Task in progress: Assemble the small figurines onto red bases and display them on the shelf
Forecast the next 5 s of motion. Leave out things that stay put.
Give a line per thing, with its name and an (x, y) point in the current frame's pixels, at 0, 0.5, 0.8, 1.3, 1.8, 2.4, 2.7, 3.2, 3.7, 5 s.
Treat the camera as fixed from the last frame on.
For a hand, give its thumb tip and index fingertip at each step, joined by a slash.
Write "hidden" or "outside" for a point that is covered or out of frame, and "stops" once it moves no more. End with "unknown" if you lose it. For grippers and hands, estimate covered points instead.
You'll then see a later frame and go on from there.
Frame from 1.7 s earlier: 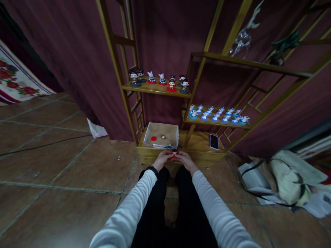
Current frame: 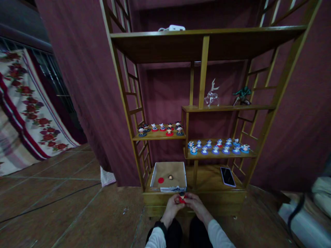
black-haired figurine with red base: (182, 198) (182, 200) (181, 200) (168, 176) (155, 129) (160, 132) (160, 131) hidden hidden (161, 132)
left hand: (187, 206)/(184, 199) (188, 208)/(185, 201) (188, 207)/(185, 200) (172, 181)/(168, 175) (160, 134)/(156, 133) (166, 136)/(161, 133) (164, 134)/(157, 122) (171, 136)/(169, 125) (173, 135)/(170, 127) (165, 138)/(163, 127)
right hand: (184, 200)/(182, 196) (184, 201)/(181, 198) (184, 201)/(181, 199) (186, 197)/(185, 194) stops

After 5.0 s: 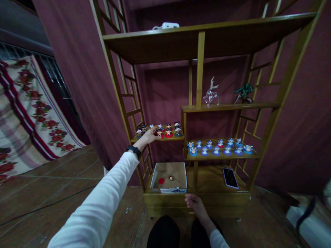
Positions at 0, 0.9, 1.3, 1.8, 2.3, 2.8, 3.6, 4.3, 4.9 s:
small black-haired figurine: (171, 178) (171, 178) (171, 178) (172, 178) (179, 179) (187, 196) (182, 198) (188, 197) (187, 198)
round red base: (161, 181) (161, 181) (161, 181) (163, 179) (169, 182) (175, 197) (175, 198) (183, 195) (183, 195)
left hand: (162, 139)/(161, 128) (155, 146)/(153, 139) (161, 185)/(162, 181) (164, 181)/(163, 179) (170, 182)/(170, 179) (177, 201)/(176, 196) (178, 200)/(179, 197) (181, 204)/(184, 195) (181, 203)/(184, 196)
right hand: (187, 199)/(186, 198) (187, 198)/(186, 197) (184, 191)/(183, 190) (172, 178)/(170, 175) (179, 180)/(180, 178) (187, 196)/(187, 194) (181, 200)/(181, 195) (189, 194)/(189, 193) (188, 193)/(187, 193)

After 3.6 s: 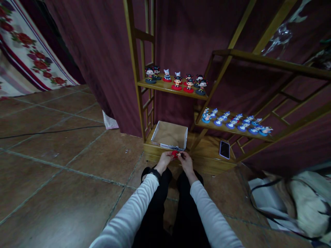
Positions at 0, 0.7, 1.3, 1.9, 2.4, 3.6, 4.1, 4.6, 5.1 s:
round red base: (174, 154) (182, 153) (182, 153) (177, 152) (177, 153) (177, 157) stops
right hand: (179, 156)/(179, 152) (187, 153)/(188, 152) (187, 153)/(186, 153) (180, 154)/(182, 151) (180, 156)/(180, 152) (180, 157)/(179, 153) (179, 156)/(181, 150) (180, 157)/(180, 156) (180, 156)/(180, 155)

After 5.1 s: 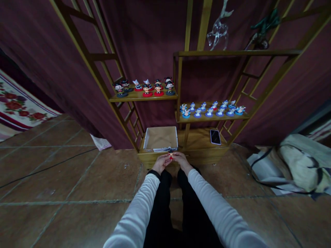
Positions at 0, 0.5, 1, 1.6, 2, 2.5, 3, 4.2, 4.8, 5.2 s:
right hand: (171, 156)/(172, 155) (173, 157)/(173, 153) (177, 159)/(174, 154) (176, 157)/(177, 155) (175, 157)/(176, 155) (174, 157)/(175, 156) (173, 158)/(175, 157) (177, 161)/(175, 156) (177, 160)/(176, 157) (173, 159)/(174, 156)

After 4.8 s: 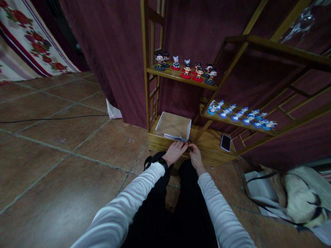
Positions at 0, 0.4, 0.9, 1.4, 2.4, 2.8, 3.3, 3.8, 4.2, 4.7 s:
small black-haired figurine: (189, 147) (185, 145) (185, 144) (185, 143) (184, 145) (183, 145) (181, 144) stops
left hand: (183, 149)/(189, 145) (183, 147)/(186, 143) (185, 146)/(184, 146) (185, 145)/(184, 143) (186, 152)/(185, 146) (188, 153)/(185, 148) (184, 152)/(183, 147) (184, 153)/(183, 147) (185, 148)/(184, 146) (183, 149)/(181, 146)
right hand: (188, 151)/(188, 148) (186, 149)/(187, 146) (187, 147)/(188, 146) (188, 146)/(188, 145) (184, 147)/(184, 148) (183, 147)/(184, 147) (183, 147)/(182, 144) stops

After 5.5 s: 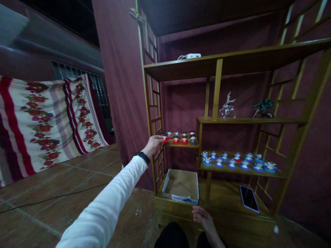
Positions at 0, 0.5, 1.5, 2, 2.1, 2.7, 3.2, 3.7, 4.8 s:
left hand: (167, 140)/(164, 139) (166, 141)/(166, 139) (171, 142)/(166, 136) (170, 142)/(166, 136) (170, 142)/(166, 136) (170, 142)/(166, 136) (173, 141)/(168, 132) (179, 143)/(174, 135) (171, 142)/(165, 135)

